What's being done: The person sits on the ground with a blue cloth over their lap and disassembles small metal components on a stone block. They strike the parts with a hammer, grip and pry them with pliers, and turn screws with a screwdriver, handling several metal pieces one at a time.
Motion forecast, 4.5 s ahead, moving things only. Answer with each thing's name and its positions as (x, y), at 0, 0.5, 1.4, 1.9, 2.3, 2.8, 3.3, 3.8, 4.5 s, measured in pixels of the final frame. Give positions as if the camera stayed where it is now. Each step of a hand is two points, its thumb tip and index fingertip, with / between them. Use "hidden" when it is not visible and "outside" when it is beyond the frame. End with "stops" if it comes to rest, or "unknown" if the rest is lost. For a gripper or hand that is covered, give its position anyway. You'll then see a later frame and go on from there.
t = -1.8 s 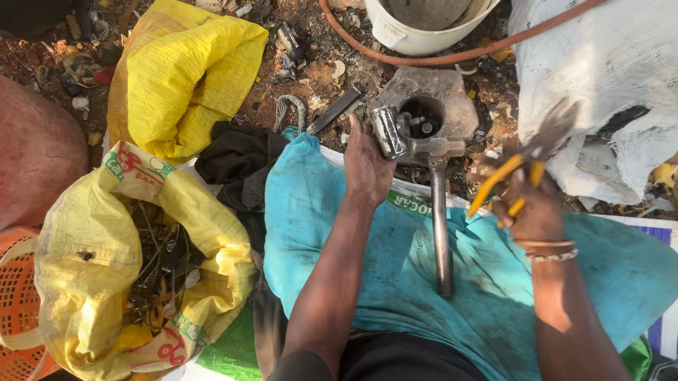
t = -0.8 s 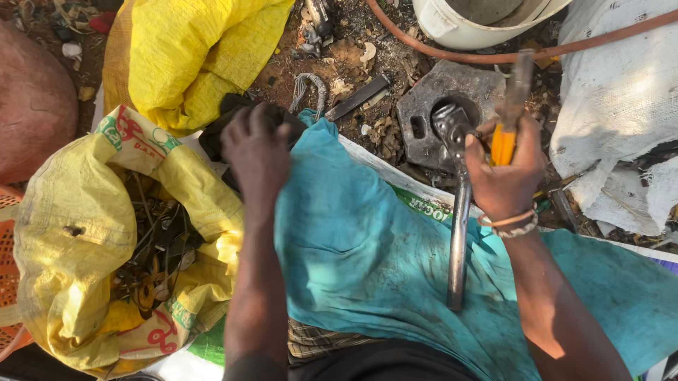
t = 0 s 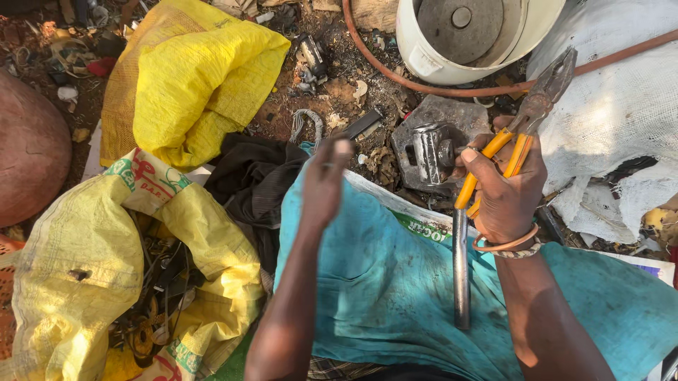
yellow-handled pliers: (525, 122) (465, 202) (455, 190) (458, 191) (457, 197) (501, 188) (514, 194) stops
cylindrical metal housing: (432, 153) (411, 165) (415, 156) (416, 158) (410, 165) (436, 183) (432, 172) stops
left hand: (344, 150)/(347, 136) (400, 144)/(412, 154) (427, 147)/(412, 147) (427, 151)/(414, 149) (419, 151)/(410, 149) (424, 149)/(436, 179) (450, 170)/(418, 155) (449, 171)/(416, 162) (454, 174)/(420, 169)
right hand: (467, 155)/(499, 122) (456, 213)/(453, 204) (449, 205)/(466, 178) (446, 206)/(466, 180) (441, 206)/(457, 196) (527, 199)/(520, 171) (468, 192)/(456, 211) (444, 193)/(441, 204) (449, 196)/(439, 197)

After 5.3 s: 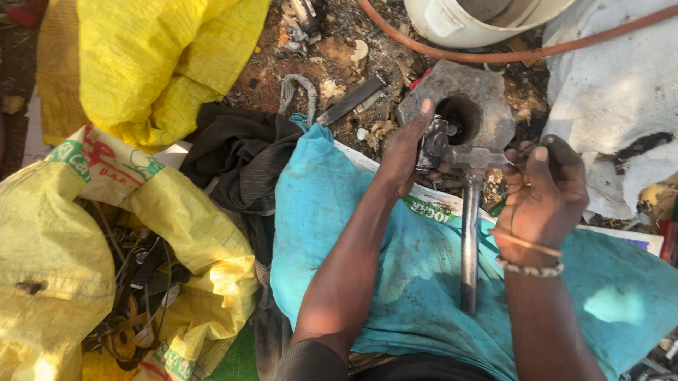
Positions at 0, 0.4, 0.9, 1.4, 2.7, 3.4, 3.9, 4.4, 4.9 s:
cylindrical metal housing: (432, 144) (427, 136) (442, 167) (444, 199) hidden hidden hidden hidden hidden
small silver valve fitting: (296, 40) (296, 40) (296, 40) (296, 40) (296, 40) (296, 40) (285, 33) (325, 18) (489, 179)
dark striped rag: (238, 156) (238, 156) (238, 156) (238, 156) (238, 156) (228, 139) (230, 147) stops
left hand: (425, 108)/(446, 137) (398, 95)/(444, 126) (408, 135)/(459, 133) (424, 167)/(462, 168) (365, 89)/(357, 87) (259, 139)/(244, 161) (291, 30)/(273, 21) (324, 22)/(316, 9) (475, 179)/(485, 165)
right hand: (536, 147)/(544, 137) (451, 205)/(454, 192) (432, 201)/(487, 152) (422, 215)/(463, 182) (472, 218)/(464, 209) (486, 251)/(480, 237) (465, 260)/(460, 247) (472, 247)/(467, 233) (511, 153)/(489, 138)

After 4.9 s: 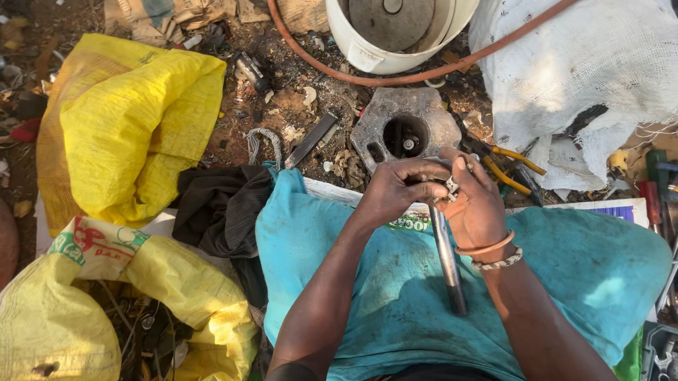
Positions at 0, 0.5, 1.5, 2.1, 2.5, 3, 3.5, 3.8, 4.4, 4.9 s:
yellow-handled pliers: (489, 156) (489, 156) (492, 159) (521, 148) (524, 139) (497, 146) stops
small silver valve fitting: (450, 187) (448, 178) (396, 137) (394, 130) (387, 120) (198, 172) (212, 154) (239, 162) (255, 158) (220, 164)
dark striped rag: (220, 210) (220, 210) (220, 210) (220, 210) (220, 210) (220, 210) (273, 156) (272, 158) (273, 140) (285, 169)
left hand: (439, 190)/(445, 175) (310, 115)/(302, 120) (390, 141)/(388, 116) (386, 128)/(390, 113) (379, 117)/(383, 104) (186, 179)/(199, 150) (209, 165)/(208, 135) (242, 170)/(235, 148) (245, 165)/(252, 144) (220, 170)/(218, 138)
right hand: (462, 161)/(443, 151) (471, 146)/(436, 147) (488, 179)/(503, 140) (519, 166)/(538, 142) (529, 146)/(546, 121) (287, 185)/(281, 154) (298, 152)/(299, 143) (265, 164)/(276, 155) (266, 143)/(277, 133) (271, 160)/(284, 148)

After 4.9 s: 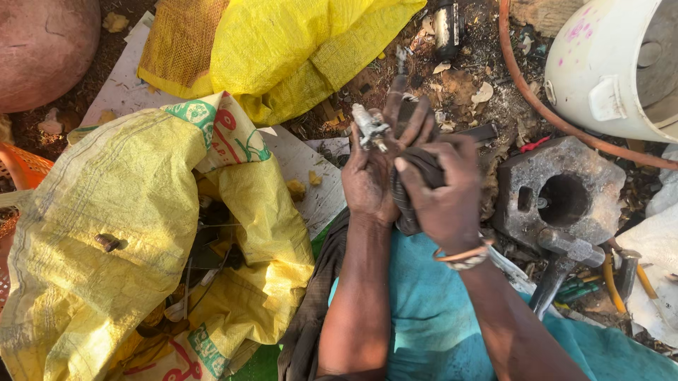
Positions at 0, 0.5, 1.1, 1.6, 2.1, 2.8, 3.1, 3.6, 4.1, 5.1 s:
yellow-handled pliers: (617, 257) (617, 257) (617, 257) (617, 257) (617, 257) outside (654, 357) (535, 309) (544, 317) (560, 310)
small silver valve fitting: (370, 127) (374, 133) (376, 142) (411, 122) (535, 188) (515, 194) (530, 198) (554, 223) (568, 244) (560, 239)
dark striped rag: (424, 169) (422, 179) (437, 123) (370, 109) stops
left hand: (353, 126)/(379, 94) (360, 124)/(388, 112) (354, 129)/(382, 116) (403, 122)/(402, 110) (527, 185)/(537, 178) (509, 183)/(521, 183) (525, 186)/(539, 191) (552, 218)/(564, 223) (563, 224)/(577, 239) (592, 265)/(556, 228)
right hand: (418, 151)/(439, 148) (416, 158)/(434, 156) (447, 87)/(466, 94) (557, 222)/(558, 217) (591, 272)/(597, 278) outside (595, 364)/(584, 318) (535, 338)/(510, 301) (553, 347)/(508, 305) (546, 329)/(570, 303)

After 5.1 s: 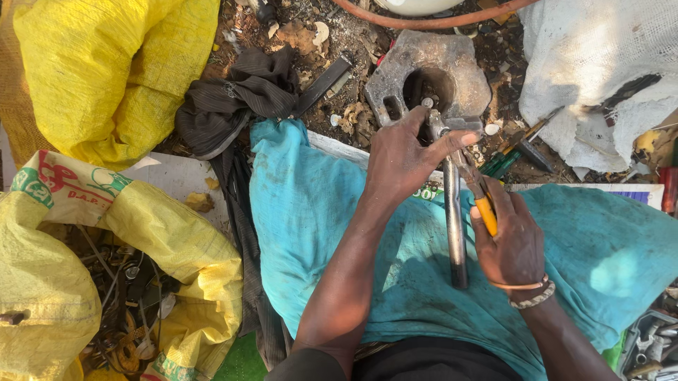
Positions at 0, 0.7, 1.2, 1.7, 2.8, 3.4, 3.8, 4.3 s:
yellow-handled pliers: (477, 190) (468, 197) (482, 198) (482, 203) (494, 169) hidden hidden hidden
small silver valve fitting: (440, 129) (445, 127) (442, 129) (446, 138) (418, 126) (432, 144) (436, 148) (438, 148)
left hand: (468, 138)/(437, 121) (436, 122)/(443, 100) (443, 123)/(440, 119) (446, 131)/(449, 128) (416, 105)/(412, 118) (434, 124)/(427, 131) (440, 128)/(430, 131) (443, 129)/(431, 130)
right hand: (475, 214)/(486, 180) (469, 219)/(450, 200) (488, 219)/(468, 196) (500, 222)/(466, 207) (484, 191)/(506, 153) (444, 149)/(451, 140) (448, 154)/(454, 148) (447, 159)/(455, 149)

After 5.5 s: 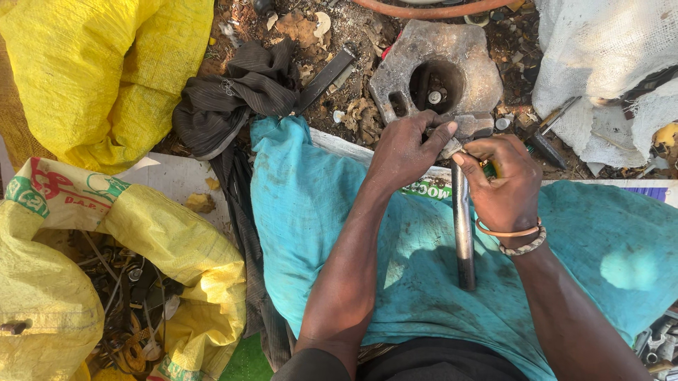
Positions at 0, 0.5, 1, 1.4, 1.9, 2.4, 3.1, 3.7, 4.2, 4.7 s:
yellow-handled pliers: hidden hidden hidden hidden hidden hidden hidden hidden (487, 157) (505, 142)
small silver valve fitting: (450, 146) (450, 146) (452, 146) (454, 147) (454, 147) (453, 145) (444, 138) (439, 104) (416, 89) (404, 87)
small green and yellow screwdriver: (486, 167) (489, 170) (487, 170) (496, 174) (493, 172) (494, 171) (478, 179) hidden hidden hidden
left hand: (454, 127)/(444, 127) (456, 127)/(446, 130) (458, 126)/(448, 126) (458, 128)/(447, 129) (458, 128)/(449, 127) (458, 126)/(447, 126) (446, 120)/(435, 126) (436, 88)/(437, 90) (420, 99)/(403, 75) (393, 85)/(392, 67)
right hand: (458, 154)/(470, 146) (461, 155)/(470, 148) (463, 155)/(470, 148) (466, 153)/(472, 150) (463, 155)/(479, 149) (466, 155)/(475, 148) (483, 150)/(493, 145) (442, 186)/(443, 172) (479, 173)/(502, 150) (510, 157)/(524, 151)

